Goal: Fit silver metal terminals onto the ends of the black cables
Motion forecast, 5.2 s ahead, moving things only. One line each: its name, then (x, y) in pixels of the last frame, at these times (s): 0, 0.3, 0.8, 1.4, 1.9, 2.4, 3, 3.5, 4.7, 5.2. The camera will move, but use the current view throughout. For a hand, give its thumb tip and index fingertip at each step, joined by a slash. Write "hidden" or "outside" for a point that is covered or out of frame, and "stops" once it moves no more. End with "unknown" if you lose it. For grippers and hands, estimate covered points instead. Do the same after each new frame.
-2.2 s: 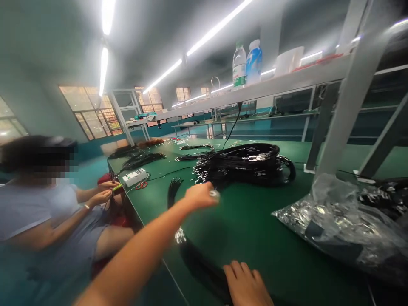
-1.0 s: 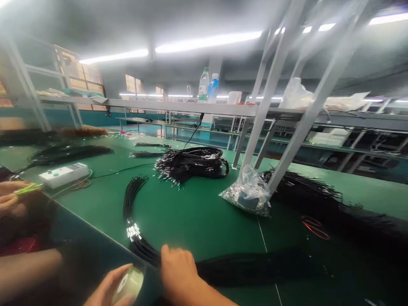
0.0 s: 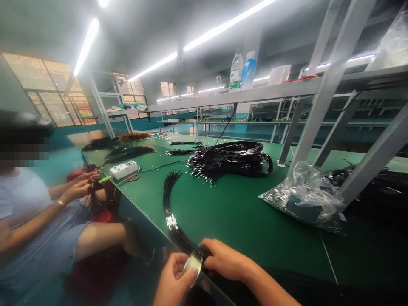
roll of clear yellowish tape: (193, 266) (188, 263) (185, 264) (196, 250) (204, 239) (204, 239) (205, 239) (204, 238) hidden hidden
bundle of long black cables: (214, 270) (209, 267) (205, 263) (207, 257) (207, 264) (207, 266) (204, 261) (205, 258) (205, 247) (207, 253)
left hand: (196, 265)/(190, 262) (191, 260)/(186, 261) (190, 259)/(186, 259) (199, 248)/(197, 242) (206, 214)/(203, 214) (205, 230)/(204, 225) (195, 258)/(197, 252) (213, 215)/(208, 213) (202, 255)/(213, 261) (200, 261)/(212, 265)
right hand: (209, 265)/(198, 257) (199, 247)/(202, 261) (197, 243)/(200, 256) (199, 240)/(200, 250) (203, 250)/(203, 248) (203, 253)/(208, 258) (206, 252)/(208, 253) (203, 263)/(202, 263) (199, 243)/(206, 252) (198, 241)/(203, 252)

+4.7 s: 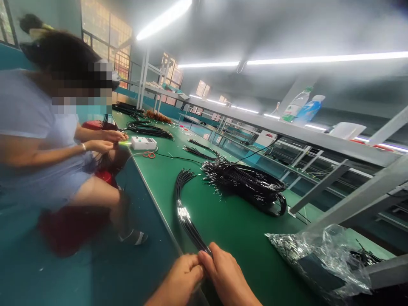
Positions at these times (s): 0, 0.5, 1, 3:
bundle of long black cables: (205, 259) (204, 265) (193, 260) (200, 282)
left hand: (208, 268)/(216, 279) (202, 272)/(212, 282) outside (234, 206)/(233, 202)
right hand: (203, 252)/(208, 265) (199, 249)/(201, 263) (192, 251)/(194, 256) unknown

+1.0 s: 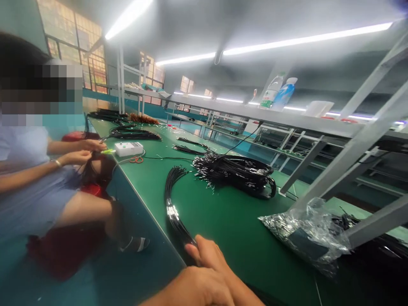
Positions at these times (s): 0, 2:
bundle of long black cables: (193, 258) (201, 277)
left hand: (232, 304)/outside (228, 197)/(226, 193)

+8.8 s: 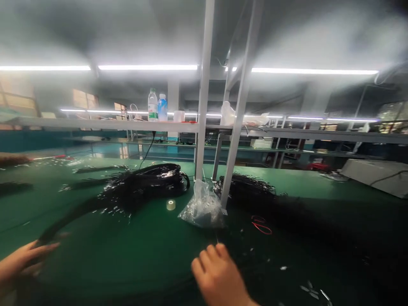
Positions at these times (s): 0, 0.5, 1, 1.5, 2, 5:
bundle of long black cables: (48, 272) outside outside outside outside outside
right hand: (198, 261)/(197, 268) (218, 295)/(210, 302) (187, 285)/(179, 290) (194, 276)/(191, 267) outside/(217, 301) (282, 290)/(274, 275)

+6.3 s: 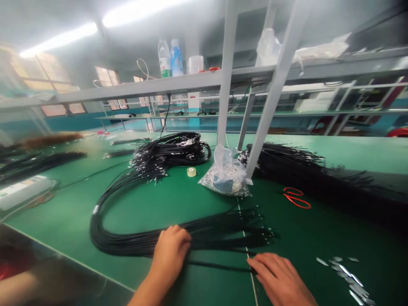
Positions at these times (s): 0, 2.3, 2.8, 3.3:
bundle of long black cables: (127, 244) (182, 237) stops
single black cable: (217, 266) hidden hidden (274, 303)
small silver metal terminal: hidden (316, 294) (302, 300) outside
right hand: (264, 279)/(250, 266) (321, 286)/(318, 291) unknown

